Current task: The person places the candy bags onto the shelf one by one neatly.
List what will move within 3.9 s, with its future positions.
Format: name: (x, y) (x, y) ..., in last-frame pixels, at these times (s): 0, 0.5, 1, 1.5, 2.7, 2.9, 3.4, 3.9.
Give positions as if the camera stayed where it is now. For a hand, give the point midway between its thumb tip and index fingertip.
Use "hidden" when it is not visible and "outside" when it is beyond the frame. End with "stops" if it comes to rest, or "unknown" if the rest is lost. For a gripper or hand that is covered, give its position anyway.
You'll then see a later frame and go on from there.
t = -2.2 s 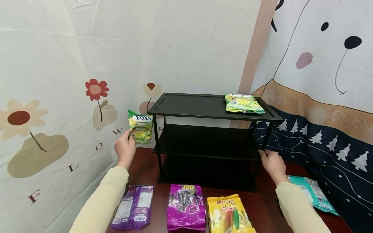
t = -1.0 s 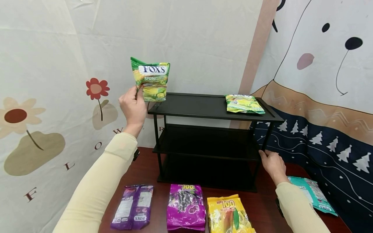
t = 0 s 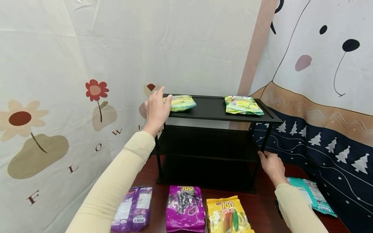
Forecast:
green Fox's candy bag: (180, 103) (181, 103) (181, 103) (187, 103) stops
left hand: (164, 90) (175, 101) (183, 112) (188, 113) (191, 112) (188, 112) (176, 106) (157, 103)

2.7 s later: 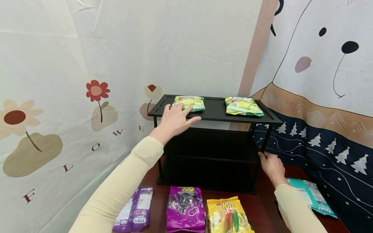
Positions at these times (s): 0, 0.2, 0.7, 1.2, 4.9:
purple Fox's berries candy bag: (134, 209) (134, 209) (134, 209) (134, 209) (131, 193)
left hand: (191, 112) (189, 112) (177, 107) (157, 103) (119, 187)

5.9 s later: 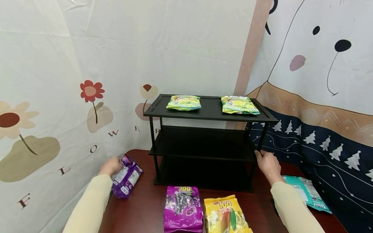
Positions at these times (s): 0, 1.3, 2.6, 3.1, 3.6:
purple Fox's berries candy bag: (126, 177) (131, 191) (137, 186) (135, 186) (133, 186)
left hand: (113, 166) (122, 170) (133, 182) unknown

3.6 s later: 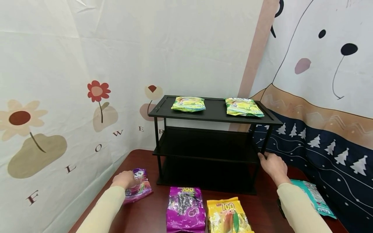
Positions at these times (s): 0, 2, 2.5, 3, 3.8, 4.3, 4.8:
purple Fox's berries candy bag: (136, 186) (138, 182) (139, 182) (138, 174) (137, 154) (135, 144) (146, 144)
left hand: (131, 182) (124, 182) (126, 181) (125, 170) (123, 156) (120, 150) (130, 148)

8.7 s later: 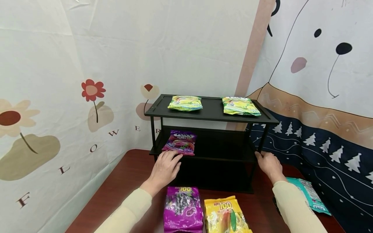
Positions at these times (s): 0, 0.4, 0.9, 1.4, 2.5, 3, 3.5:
left hand: (176, 160) (178, 158) (181, 158) (182, 158) (159, 146) (149, 143) (149, 141)

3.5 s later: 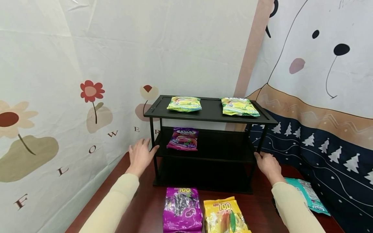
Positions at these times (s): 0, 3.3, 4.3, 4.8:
teal Fox's candy bag: (304, 195) (304, 195) (282, 191) (272, 189)

